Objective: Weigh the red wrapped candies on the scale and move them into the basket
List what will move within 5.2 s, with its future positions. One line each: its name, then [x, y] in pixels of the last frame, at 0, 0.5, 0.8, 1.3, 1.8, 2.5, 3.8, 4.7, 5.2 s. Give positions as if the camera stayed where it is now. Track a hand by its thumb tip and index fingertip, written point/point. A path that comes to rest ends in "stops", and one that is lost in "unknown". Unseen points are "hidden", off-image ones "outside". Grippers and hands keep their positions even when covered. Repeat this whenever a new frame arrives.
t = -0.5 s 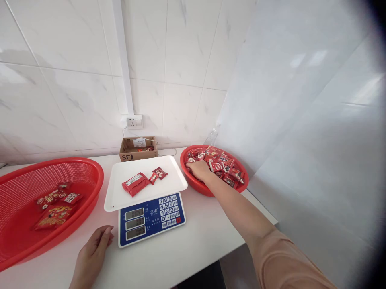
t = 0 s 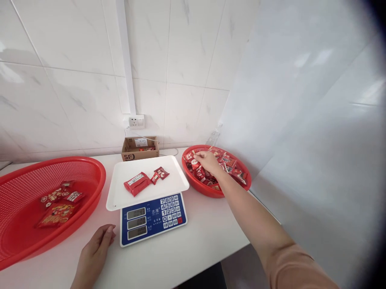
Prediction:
red and orange wrapped candy: [194, 163] [151, 192] stops
red candy with white oval logo: [190, 157] [176, 177] [171, 180] [171, 180] [171, 180] [169, 180] [159, 186] stops
right hand: [195, 156]/[193, 158] [174, 170]/[171, 171] [181, 176]/[177, 172] [195, 209]/[193, 209] [192, 212]/[189, 212] [172, 181]/[168, 175] [192, 200]/[190, 196] [189, 207]/[188, 206] [153, 186]/[155, 189]

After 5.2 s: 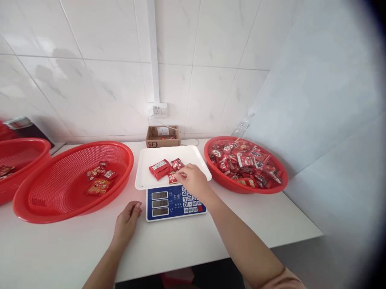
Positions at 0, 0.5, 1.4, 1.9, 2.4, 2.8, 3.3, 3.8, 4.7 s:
small red wrapped candy: [176, 166] [177, 164] [205, 173] [218, 180] [217, 179] [235, 166] [227, 167] [173, 162] [173, 162]
right hand: [176, 173]/[177, 175] [175, 163]/[178, 164] [206, 174]/[204, 170] [218, 181]/[218, 177] [216, 183]/[215, 178] [232, 170]/[237, 161] [225, 171]/[229, 161] [191, 172]/[188, 160] [210, 198]/[209, 192]

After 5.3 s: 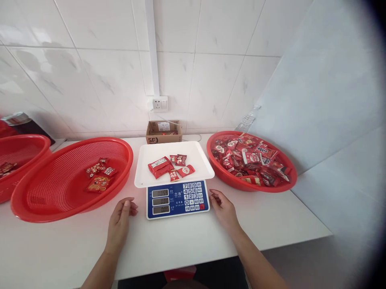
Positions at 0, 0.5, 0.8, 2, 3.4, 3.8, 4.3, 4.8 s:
large red snack packet: [160, 167] [160, 167] [160, 167] [158, 160] hidden [157, 159] stops
left hand: [129, 201]/[134, 199] [95, 202]/[108, 202] [98, 196]/[111, 197] [188, 169]/[182, 157] [183, 177]/[180, 158] [185, 176]/[183, 155] [186, 172]/[181, 161] [187, 174]/[188, 159]

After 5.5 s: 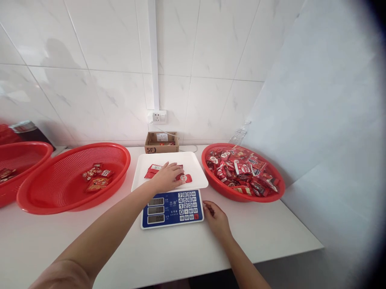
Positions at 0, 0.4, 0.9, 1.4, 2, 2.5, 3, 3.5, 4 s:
red and orange wrapped candy: hidden [171, 182] [171, 182] [171, 182] [171, 182] [170, 181] [193, 177] [201, 178] [201, 182]
left hand: [186, 182]/[186, 175] [139, 180]/[140, 174] [123, 202]/[127, 204] [129, 204]/[131, 206] stops
right hand: [205, 207]/[203, 202] [205, 206]/[202, 202] [205, 207]/[202, 203] [207, 203]/[205, 200] [176, 183]/[174, 182] [169, 183]/[171, 182] [191, 180]/[192, 171] [197, 180]/[196, 175] [196, 180]/[194, 183]

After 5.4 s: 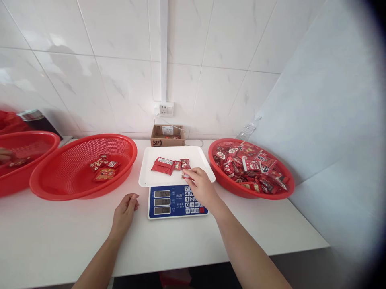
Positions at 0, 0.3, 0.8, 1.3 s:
red and orange wrapped candy: [186, 175] [181, 174] [177, 174] [177, 174]
right hand: [188, 178]/[181, 170] [184, 176]/[178, 166] [209, 178]/[206, 171] [196, 180]/[193, 176]

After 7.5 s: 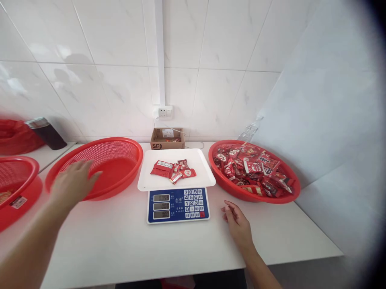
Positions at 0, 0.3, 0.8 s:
large red snack packet: [162, 169] [165, 171] [156, 161]
left hand: [112, 170]/[108, 161] [165, 179]/[170, 162] [159, 166]/[158, 152]

